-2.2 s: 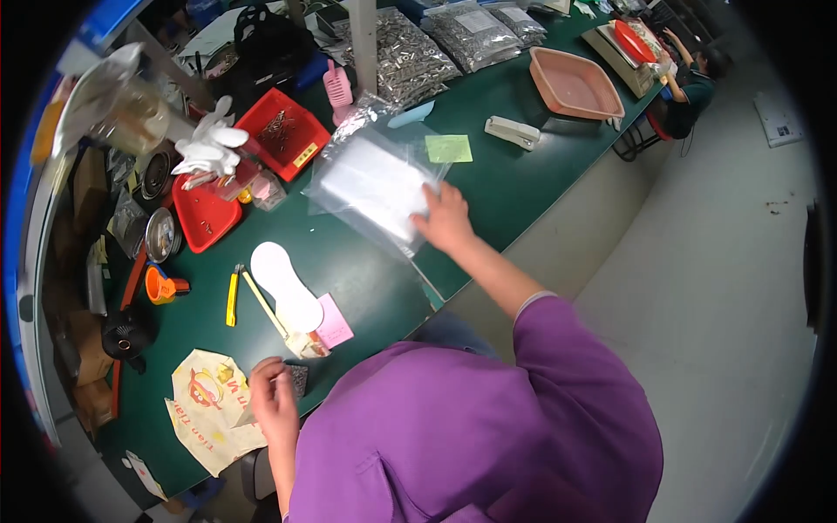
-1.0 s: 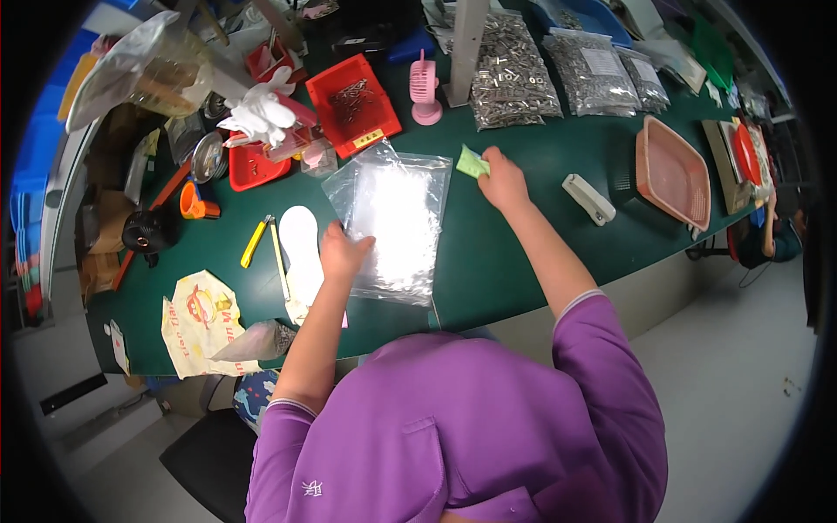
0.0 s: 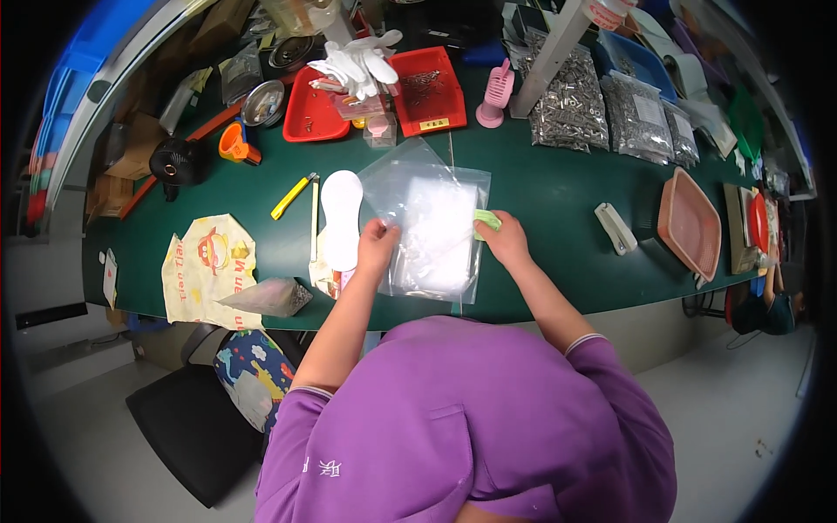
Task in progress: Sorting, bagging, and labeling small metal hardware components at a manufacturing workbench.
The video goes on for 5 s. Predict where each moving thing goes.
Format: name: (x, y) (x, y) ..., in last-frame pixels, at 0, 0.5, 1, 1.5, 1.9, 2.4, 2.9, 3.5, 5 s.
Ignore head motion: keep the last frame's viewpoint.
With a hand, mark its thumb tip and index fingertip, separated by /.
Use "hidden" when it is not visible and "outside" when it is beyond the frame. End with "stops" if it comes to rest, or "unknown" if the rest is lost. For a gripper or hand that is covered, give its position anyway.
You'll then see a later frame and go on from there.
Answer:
pack of clear plastic bags: (437, 235) (462, 252) (497, 245) (478, 195) (469, 199) (464, 202) (420, 214) stops
single empty clear plastic bag: (395, 186) (396, 212) (404, 215) (374, 252) (374, 252) (374, 252) hidden hidden hidden
green paper slip: (485, 221) (509, 251) (539, 244) (527, 190) (511, 191) (495, 189) (500, 206) (317, 234) hidden
small light blue scoop: (509, 272) (519, 288) (547, 283) (531, 237) (537, 226) hidden hidden hidden hidden
pink label pad: (345, 278) (345, 278) (345, 278) (345, 278) (345, 278) (362, 275) (353, 288) (333, 355) (239, 292)
yellow utility knife: (292, 196) (292, 196) (292, 196) (292, 196) (292, 196) (292, 196) (292, 196) (292, 196) (272, 226)
left hand: (394, 231)/(390, 224) (392, 233)/(392, 227) (386, 225)/(378, 206) (388, 243)/(380, 218) (335, 281)/(325, 276) (370, 291)/(339, 280) (363, 301)/(327, 288) (345, 366)/(335, 351) (240, 247)/(244, 236)
right hand: (475, 224)/(493, 214) (499, 253)/(502, 242) (534, 245)/(536, 237) (527, 184)/(519, 185) (506, 181)/(510, 190) (486, 182)/(475, 190) (495, 201)/(497, 192) (318, 235)/(315, 231) (371, 71)/(367, 52)

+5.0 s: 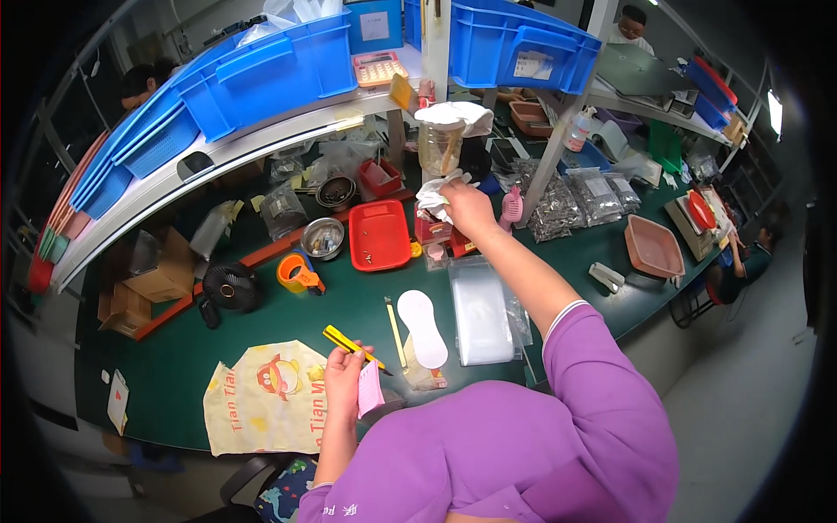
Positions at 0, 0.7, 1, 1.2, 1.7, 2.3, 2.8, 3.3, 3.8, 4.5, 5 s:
green paper slip: hidden hidden (430, 80) (451, 75) (470, 79) (453, 96) (427, 251) (374, 339) (377, 327) (470, 196) (446, 358)
pink label pad: (370, 388) (372, 390) (361, 395) (362, 391) (361, 388) (370, 397) (322, 408) (330, 412) (365, 391) (292, 386) (321, 423)
yellow utility knife: (351, 346) (357, 355) (347, 364) (349, 359) (345, 358) (353, 364) (303, 382) (309, 387) (369, 344) (433, 209) (433, 209)
bunch of white gloves: (439, 195) (455, 104) (457, 130) (457, 119) (438, 90) (429, 95) (441, 100) (454, 105) stops
left hand: (360, 350)/(359, 342) (362, 355)/(360, 348) (351, 364)/(352, 357) (353, 359)/(351, 352) (351, 358)/(348, 350) (358, 365)/(354, 357) (308, 381)/(307, 373) (322, 392)/(320, 385) (366, 354)/(373, 351) (291, 379)/(299, 375) (306, 411)/(310, 410)
right hand: (450, 205)/(446, 191) (457, 62)/(449, 53) (438, 91)/(395, 79) (445, 96)/(423, 61) (469, 87)/(449, 71) (461, 95)/(432, 76) (413, 253)/(412, 246) (364, 351)/(367, 342) (356, 333)/(356, 338) (454, 188)/(463, 177) (439, 361)/(430, 356)

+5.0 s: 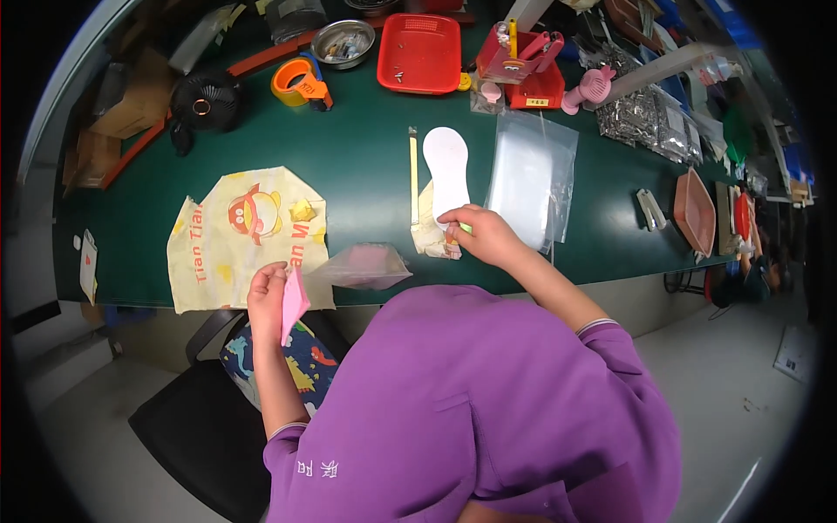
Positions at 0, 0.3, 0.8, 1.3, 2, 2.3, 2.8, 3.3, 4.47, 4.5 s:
green paper slip: (466, 228) (604, 188) (556, 166) (481, 140) (363, 106) (313, 98) (425, 223) (474, 319) hidden hidden
pink label pad: (294, 302) (270, 303) (263, 337) (274, 295) (297, 291) (276, 262) (369, 246) (452, 318) (482, 292) (481, 292)
white stapler: (650, 209) (650, 209) (640, 202) (451, 137) (270, 56) stops
left hand: (276, 271)/(281, 268) (267, 277)/(272, 270) (257, 307)/(265, 312) (263, 274)/(270, 275) (271, 273)/(273, 267) (258, 261)/(256, 255) (318, 266)/(294, 235) (340, 286)/(340, 249) (325, 254)/(322, 253) (325, 255)/(321, 253)
right hand: (456, 228)/(446, 218) (594, 188)/(606, 170) (645, 214)/(647, 209) (480, 150)/(476, 131) (289, 43)/(284, 33) (297, 109)/(295, 102) (402, 240)/(400, 227) (467, 323)/(463, 314) (506, 280)/(500, 277) (505, 279)/(500, 276)

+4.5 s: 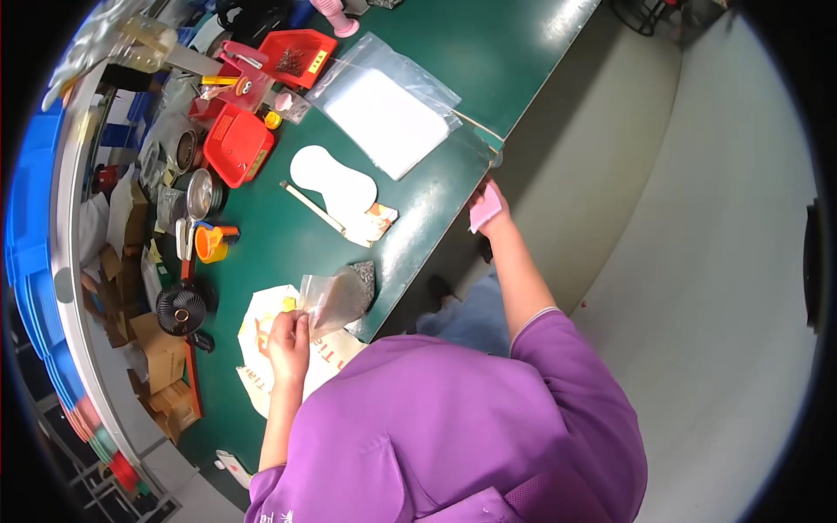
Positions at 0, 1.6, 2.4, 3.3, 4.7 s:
pink label pad: (485, 208) (500, 194) hidden hidden hidden
small clear bag of metal parts: (337, 298) (335, 303) (262, 296) (258, 318) (258, 318)
white insole-shaped card: (333, 180) (333, 180) (333, 175) (333, 198) (245, 274)
left hand: (303, 319)/(302, 320) (316, 317)/(313, 318) (247, 292)/(256, 286) (329, 343)/(296, 354) (34, 343)/(30, 332)
right hand: (488, 176)/(481, 179) (518, 207)/(519, 194) (352, 213)/(352, 168) (351, 201)/(353, 207) (252, 293)/(247, 280)

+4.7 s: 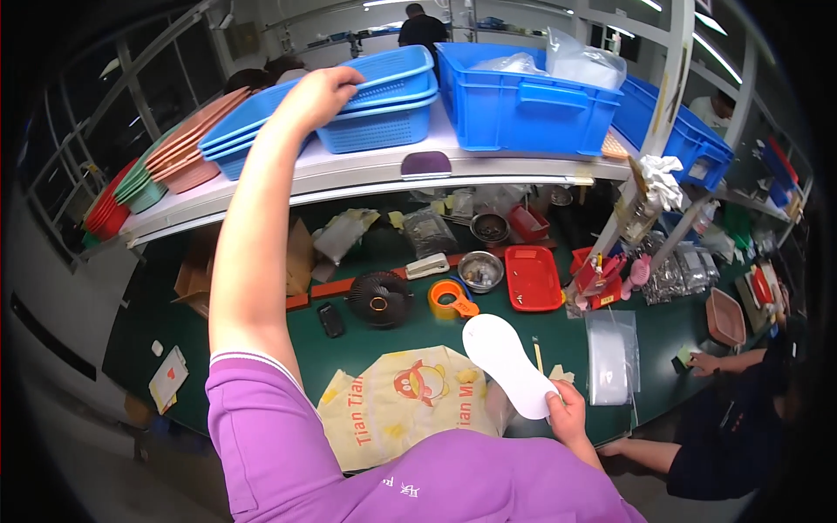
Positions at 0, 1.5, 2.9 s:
white insole-shaped card: (510, 366) (537, 380) (389, 437)
blue plastic basket: (379, 76) (383, 86) (382, 409)
left hand: (354, 89)/(359, 78) (369, 86)/(379, 65) (401, 477)/(399, 468)
right hand: (548, 396)/(546, 385) (555, 417)/(553, 407) (423, 464)/(414, 451)

